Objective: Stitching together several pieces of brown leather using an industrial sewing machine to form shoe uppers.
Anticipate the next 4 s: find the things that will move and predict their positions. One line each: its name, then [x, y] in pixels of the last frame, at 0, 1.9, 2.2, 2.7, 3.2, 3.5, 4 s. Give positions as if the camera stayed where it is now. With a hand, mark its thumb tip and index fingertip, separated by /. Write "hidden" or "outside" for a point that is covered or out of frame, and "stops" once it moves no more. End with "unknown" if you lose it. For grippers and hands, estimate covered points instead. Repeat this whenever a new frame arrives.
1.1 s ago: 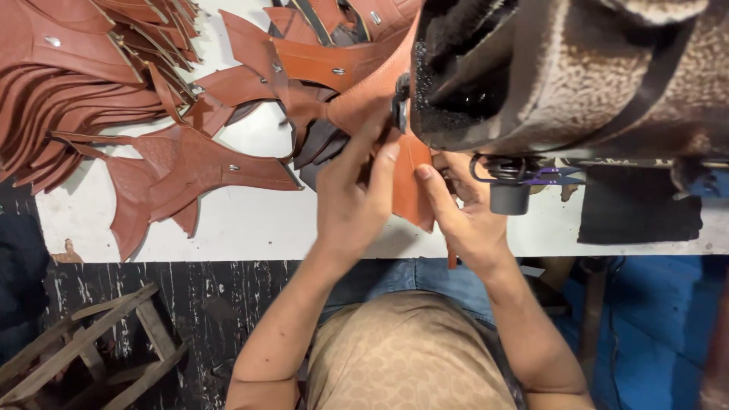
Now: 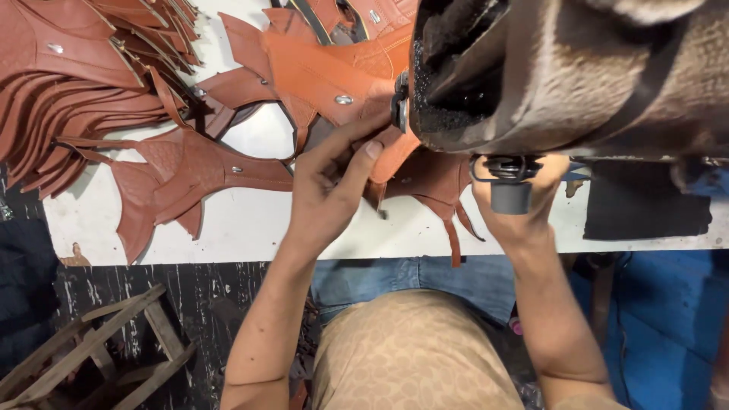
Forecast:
brown leather shoe upper: [347, 91] [306, 0] [297, 15] stops
brown leather shoe upper: [431, 180] [431, 180] [428, 169] [372, 150] [377, 106] [372, 84] [355, 59]
left hand: [377, 147]/[387, 119] [305, 24]/outside [392, 172]/[381, 166] [377, 156]/[341, 110] [392, 89]/[404, 72] [385, 66]/[394, 65] [370, 101]/[382, 94]
right hand: [489, 152]/[484, 149] [636, 199]/[638, 173] [438, 192]/[463, 175] [434, 180]/[448, 157] [412, 178]/[429, 143] [404, 176]/[416, 149] [448, 160]/[444, 141]

